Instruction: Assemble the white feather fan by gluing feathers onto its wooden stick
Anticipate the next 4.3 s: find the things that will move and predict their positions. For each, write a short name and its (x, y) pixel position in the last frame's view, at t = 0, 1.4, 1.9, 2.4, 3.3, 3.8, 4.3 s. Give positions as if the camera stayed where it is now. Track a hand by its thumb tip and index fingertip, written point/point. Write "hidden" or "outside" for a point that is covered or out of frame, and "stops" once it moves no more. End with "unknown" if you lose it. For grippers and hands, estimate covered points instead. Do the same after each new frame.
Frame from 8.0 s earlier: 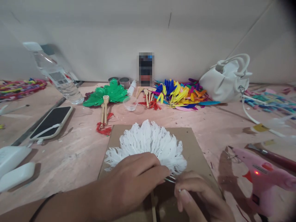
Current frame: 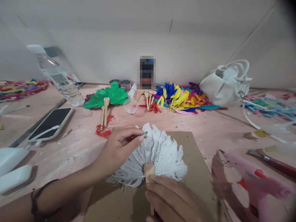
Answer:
light teal metal tweezers: (135, 136) (168, 151) (170, 150) stops
left hand: (144, 137)/(146, 138) (165, 150)/(162, 156) (168, 150)/(162, 155) (169, 150)/(162, 155) (169, 148)/(163, 154) stops

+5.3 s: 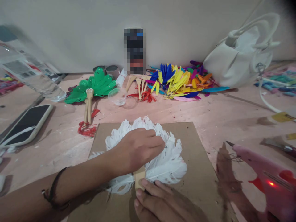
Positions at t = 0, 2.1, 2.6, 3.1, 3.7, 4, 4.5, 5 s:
left hand: (162, 149)/(154, 154) (160, 146)/(162, 146) (162, 148)/(157, 150) (162, 147)/(157, 152) (163, 148)/(158, 151) (163, 147)/(159, 151) (162, 145)/(163, 146) (153, 159)/(167, 159)

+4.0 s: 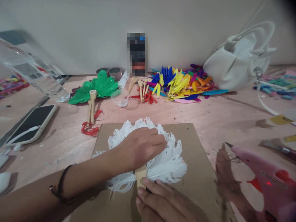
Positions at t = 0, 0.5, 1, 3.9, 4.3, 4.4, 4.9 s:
light teal metal tweezers: hidden hidden hidden hidden (117, 92) (118, 89) (139, 194)
left hand: (164, 147)/(160, 151) (163, 145)/(164, 146) (155, 157)/(169, 157) (123, 100)/(121, 95) (124, 96)/(122, 92) (127, 97)/(123, 95) (146, 213)/outside
right hand: (145, 204)/(137, 195) (147, 211)/(138, 195) unknown

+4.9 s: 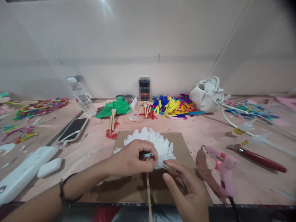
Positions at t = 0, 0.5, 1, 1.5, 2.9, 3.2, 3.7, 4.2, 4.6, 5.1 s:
light teal metal tweezers: (148, 156) (145, 162) (145, 167) (143, 163) (147, 182) (147, 181) (145, 176) (145, 176) (145, 175) (144, 171)
small green sequin: hidden (157, 171) (158, 173) hidden hidden hidden hidden (158, 178) (159, 179) (157, 185)
left hand: (151, 164)/(155, 168) (151, 171)/(154, 174) (160, 181)/(158, 180) (159, 171)/(160, 176) (156, 173)/(149, 187) (155, 177)/(154, 188) (155, 180)/(154, 187) (155, 182)/(157, 187) (154, 184)/(157, 188) (154, 190)/(152, 190)
right hand: (167, 172)/(166, 167) (159, 171)/(156, 171) (160, 172)/(158, 173) (164, 173)/(158, 170) (160, 175)/(158, 175) (160, 176)/(158, 179) (161, 175)/(157, 176) (161, 177)/(158, 180) (161, 179)/(159, 181) (159, 184)/(157, 187)

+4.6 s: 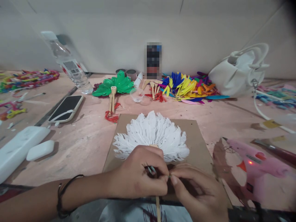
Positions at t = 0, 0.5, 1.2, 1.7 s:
light teal metal tweezers: (151, 170) (151, 164) (150, 164) (120, 190)
small green sequin: (169, 176) (167, 183) hidden hidden
left hand: (163, 182)/(168, 188) (163, 188)/(162, 190) (151, 179)/(150, 185) (127, 202)/(105, 198)
right hand: (172, 176)/(169, 179) (168, 180)/(167, 185) (177, 175)/(175, 180) (177, 175)/(176, 182)

